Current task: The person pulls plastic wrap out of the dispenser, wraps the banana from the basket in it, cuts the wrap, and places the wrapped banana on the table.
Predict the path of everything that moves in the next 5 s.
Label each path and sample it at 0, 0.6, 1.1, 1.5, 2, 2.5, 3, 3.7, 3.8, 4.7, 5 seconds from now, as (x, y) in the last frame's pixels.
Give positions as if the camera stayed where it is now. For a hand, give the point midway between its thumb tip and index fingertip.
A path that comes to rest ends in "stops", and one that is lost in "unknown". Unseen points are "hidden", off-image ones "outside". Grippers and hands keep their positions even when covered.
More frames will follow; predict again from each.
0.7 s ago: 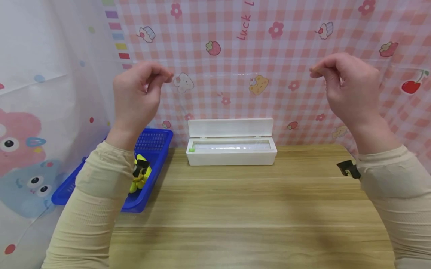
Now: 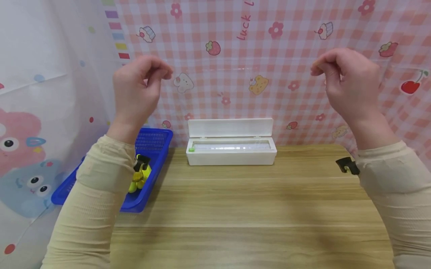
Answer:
clear plastic wrap sheet: (237, 102) (237, 100) (237, 99) (237, 98) (238, 103) (238, 108) (238, 114) (238, 120) (238, 122) (238, 134) (237, 143)
left hand: (168, 70) (166, 66) (164, 65) (164, 65) (163, 73) (162, 83) (161, 92) (160, 103) (160, 104) (161, 125) (162, 137)
right hand: (314, 63) (315, 59) (316, 56) (318, 56) (322, 66) (324, 81) (322, 90) (320, 102) (320, 105) (319, 124) (318, 136)

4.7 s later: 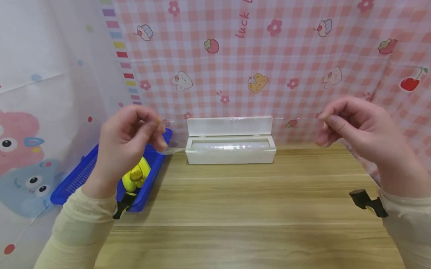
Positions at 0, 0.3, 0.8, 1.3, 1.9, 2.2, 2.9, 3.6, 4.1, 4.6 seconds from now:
clear plastic wrap sheet: (236, 132) (236, 142) (236, 158) (235, 170) (236, 181) (236, 187) (234, 194) (234, 203) (234, 206) (234, 207)
left hand: (159, 124) (161, 136) (162, 154) (162, 171) (166, 187) (170, 196) (177, 212) (180, 232) (184, 243) (186, 249)
right hand: (318, 122) (317, 134) (316, 154) (312, 172) (308, 194) (305, 206) (296, 224) (288, 242) (285, 252) (285, 256)

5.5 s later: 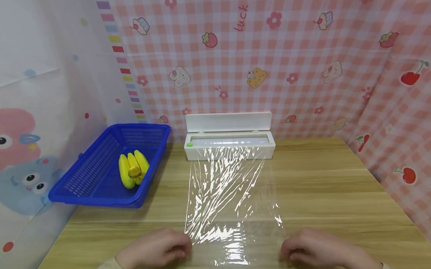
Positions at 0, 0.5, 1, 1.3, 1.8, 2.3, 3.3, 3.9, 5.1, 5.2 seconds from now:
right hand: (282, 254) (283, 251) (281, 231) (275, 221) (276, 235) (280, 238) (283, 233) (286, 236) (294, 235) (295, 233)

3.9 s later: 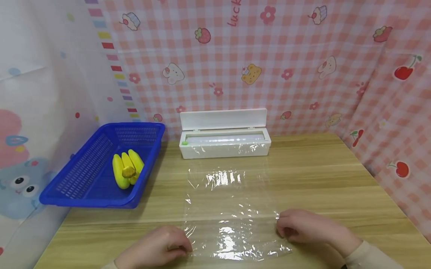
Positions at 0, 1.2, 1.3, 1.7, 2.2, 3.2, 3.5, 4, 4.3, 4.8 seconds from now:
left hand: (190, 248) (187, 251) (187, 250) (187, 251) (185, 251) (184, 251) (183, 253) (178, 259) (181, 258) (178, 262)
right hand: (282, 233) (290, 231) (291, 230) (294, 234) (292, 233) (297, 252) (286, 264) outside outside outside

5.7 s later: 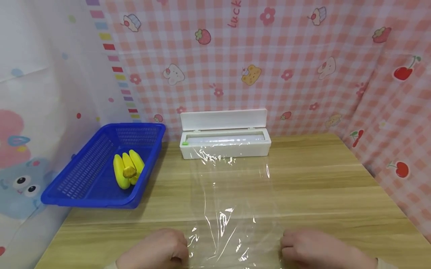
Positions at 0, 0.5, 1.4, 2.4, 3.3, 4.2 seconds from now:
left hand: (182, 259) (183, 259) (180, 260) (177, 209) (139, 165) (141, 166)
right hand: (286, 254) (267, 232) stops

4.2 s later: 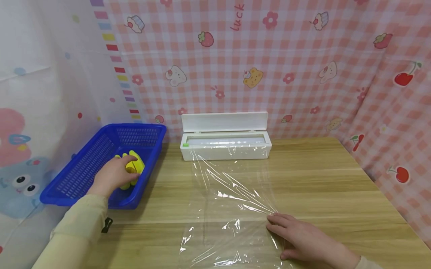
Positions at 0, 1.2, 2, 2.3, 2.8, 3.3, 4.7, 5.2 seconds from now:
bunch of yellow bananas: (131, 169) (132, 169) (125, 143) (127, 135) (146, 130) (178, 138) (233, 187) (238, 194)
left hand: (141, 167) (128, 171) (116, 155) (117, 152) (132, 150) (157, 158) (207, 189) (213, 190)

